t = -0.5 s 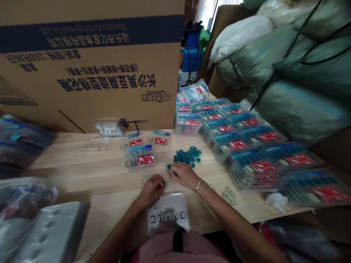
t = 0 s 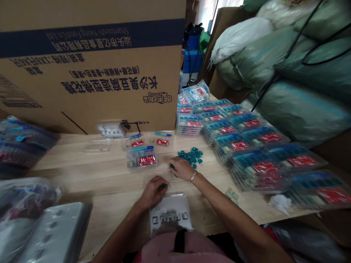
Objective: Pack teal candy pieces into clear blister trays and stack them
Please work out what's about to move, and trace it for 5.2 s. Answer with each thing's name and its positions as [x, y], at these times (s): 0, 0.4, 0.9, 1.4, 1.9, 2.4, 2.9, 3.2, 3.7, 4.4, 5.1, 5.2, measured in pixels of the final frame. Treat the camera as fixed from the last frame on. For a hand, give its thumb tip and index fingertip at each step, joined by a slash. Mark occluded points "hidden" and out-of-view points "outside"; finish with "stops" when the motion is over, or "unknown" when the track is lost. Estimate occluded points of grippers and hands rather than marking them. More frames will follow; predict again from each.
teal square candy piece: [172, 167] [169, 182] [165, 184] stops
teal square candy piece: hidden hidden [181, 175] [184, 180] [165, 197] [166, 204] [165, 208] [166, 199] [156, 188] [159, 183] hidden hidden
teal square candy piece: hidden hidden hidden hidden hidden hidden hidden hidden hidden [187, 170] [183, 177] [182, 180]
left hand: [166, 188]/[168, 187] [166, 186]/[168, 187] [165, 186]/[168, 185] [156, 183]/[158, 176] [166, 202]/[161, 194] [168, 212]/[162, 204] [163, 209]/[161, 201] [163, 206]/[162, 191] [153, 191]/[153, 183] [161, 186]/[162, 182] [183, 180]/[181, 174] [183, 184]/[180, 178]
right hand: [172, 170]/[169, 170] [172, 186]/[171, 189] [183, 177]/[180, 176] [184, 183]/[181, 182] [165, 202]/[169, 201] [167, 212]/[170, 211] [167, 198]/[172, 202] [169, 201]/[167, 203] [159, 191]/[158, 195] [190, 172]/[187, 173] [185, 179]/[186, 179] [184, 181]/[186, 182]

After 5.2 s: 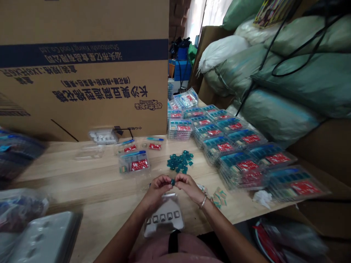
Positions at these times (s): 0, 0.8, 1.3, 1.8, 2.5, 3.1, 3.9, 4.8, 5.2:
clear blister tray: hidden [147, 186] [152, 183] [152, 184] [151, 183] [150, 183] [151, 185] [143, 181] [132, 163]
teal square candy piece: hidden hidden [162, 180] [162, 181] [162, 184] [163, 183] [164, 183] [157, 176] [144, 157]
teal square candy piece: [155, 186] [155, 186] [155, 186] [155, 186] [155, 186] [156, 186] [157, 185] [149, 179] [137, 158]
teal square candy piece: hidden hidden [152, 185] [152, 185] [152, 185] [152, 186] [152, 186] [144, 180] [133, 159]
teal square candy piece: [173, 182] [138, 192] [141, 190] [142, 190] [139, 191] [139, 191] [139, 191] [127, 186] [119, 163]
teal square candy piece: hidden hidden hidden hidden [155, 202] [143, 190] [146, 188] [136, 182] [126, 161]
left hand: [173, 186]/[171, 181] [135, 190]/[133, 186] [140, 194]/[141, 195] [139, 194]/[139, 195] [157, 203]/[157, 200] [141, 191]/[143, 191] [134, 197]/[139, 190] [127, 189]/[133, 180] [122, 166]/[119, 162]
right hand: [175, 183]/[177, 184] [140, 193]/[140, 191] [166, 189]/[163, 192] [167, 188]/[165, 189] [155, 201]/[159, 200] [145, 189]/[145, 193] [169, 186]/[166, 184] [162, 181]/[158, 176] [146, 158]/[145, 155]

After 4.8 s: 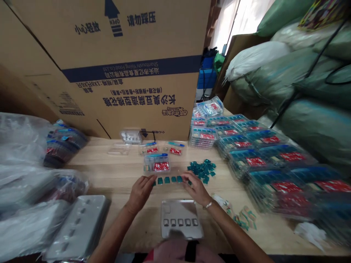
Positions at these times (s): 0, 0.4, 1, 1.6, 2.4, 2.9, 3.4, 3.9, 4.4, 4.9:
clear blister tray: [167, 180] [156, 162] [156, 161] [156, 165] [219, 167] [227, 115] [220, 121] stops
blister pack with red beads and blue pen: [157, 163] [156, 164] [156, 162] [157, 166] [218, 168] [227, 116] [220, 121] stops
blister pack with red beads and blue pen: hidden hidden hidden hidden [157, 161] [157, 161] [157, 161] [157, 160] [145, 192] [132, 191]
teal square candy piece: [180, 179] [166, 159] [166, 158] hidden hidden hidden hidden hidden hidden hidden
teal square candy piece: [174, 179] [161, 159] [161, 158] hidden hidden hidden hidden hidden hidden hidden
teal square candy piece: [167, 180] [156, 159] [156, 158] hidden hidden hidden hidden hidden hidden hidden
teal square candy piece: [154, 182] [145, 161] [146, 158] [149, 162] hidden hidden hidden hidden hidden hidden
teal square candy piece: [160, 180] [151, 160] [151, 158] [154, 163] hidden hidden hidden hidden hidden hidden
left hand: [151, 185]/[157, 178] [147, 164]/[144, 160] [149, 163]/[146, 162] [155, 164]/[150, 162] [202, 175]/[198, 172] unknown
right hand: [185, 184]/[181, 179] [168, 160]/[167, 157] [168, 160]/[169, 158] [162, 179]/[161, 164] [224, 175]/[213, 166] [233, 123]/[226, 122] [231, 133]/[224, 128] [192, 196]/[187, 191] [189, 200]/[185, 204] [189, 187]/[189, 187]

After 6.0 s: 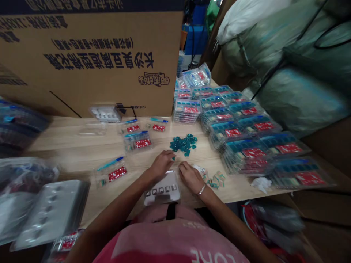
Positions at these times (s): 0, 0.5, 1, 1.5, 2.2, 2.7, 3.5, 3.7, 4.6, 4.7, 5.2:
teal square candy piece: [180, 167] [175, 186] stops
teal square candy piece: [173, 159] [165, 167] [156, 177] [166, 174] hidden hidden hidden hidden hidden hidden hidden
left hand: [171, 163]/[175, 161] [152, 177]/[153, 177] [155, 179]/[154, 168] [164, 179]/[169, 169] [166, 155]/[170, 153] [170, 156]/[173, 149] [167, 188]/[167, 181] [163, 188]/[162, 189] [171, 170]/[173, 169] [175, 168]/[177, 165] [178, 164]/[175, 161]
right hand: [183, 171]/[179, 172] [175, 188]/[174, 187] [172, 190]/[170, 189] [171, 176]/[170, 176] [185, 156]/[182, 155] [187, 151]/[185, 150] [170, 189]/[173, 188] [171, 189]/[171, 191] [198, 139]/[193, 137] [198, 140]/[194, 137] [177, 162]/[177, 159]

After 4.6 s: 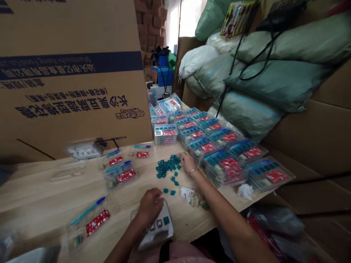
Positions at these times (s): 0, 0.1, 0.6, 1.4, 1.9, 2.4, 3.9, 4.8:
clear blister tray: hidden hidden hidden [155, 225] [156, 223] [156, 222] [141, 190] [142, 190]
teal square candy piece: [166, 220] [166, 220] [166, 220] [167, 222] [168, 224] [166, 221] [152, 188] [152, 188]
teal square candy piece: [166, 191] [168, 192] [161, 190] [160, 227] [160, 227] [160, 224] [145, 191] [145, 191]
left hand: [160, 201]/[162, 199] [164, 198]/[166, 194] [163, 194]/[160, 192] [156, 252]/[153, 230] [155, 249]/[151, 227] [155, 247]/[150, 228] [154, 198]/[153, 198] [144, 197]/[147, 196]
right hand: [181, 161]/[176, 160] [182, 161]/[177, 159] [162, 192]/[163, 188] [163, 227]/[160, 232] [165, 243]/[163, 227] [162, 241]/[166, 244] [154, 199]/[153, 195] [155, 172]/[151, 173]

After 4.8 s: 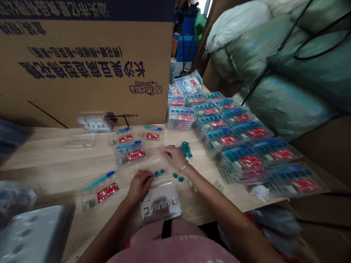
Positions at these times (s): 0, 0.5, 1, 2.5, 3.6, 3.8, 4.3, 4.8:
blister pack with red beads and blue pen: [130, 153] [130, 153] [130, 153] [130, 153] [129, 154] [130, 153] [129, 151] [132, 213]
left hand: [152, 178]/[154, 177] [137, 177]/[139, 175] [139, 178]/[142, 176] [130, 186]/[132, 181] [113, 168]/[114, 164] [115, 168]/[116, 163] [118, 165]/[116, 162] [116, 213]/[110, 199]
right hand: [164, 155]/[161, 155] [151, 170]/[149, 169] [148, 175]/[148, 177] [142, 181]/[140, 181] [132, 161]/[132, 162] [134, 161]/[135, 163] [135, 155]/[135, 156] [177, 180]/[174, 182]

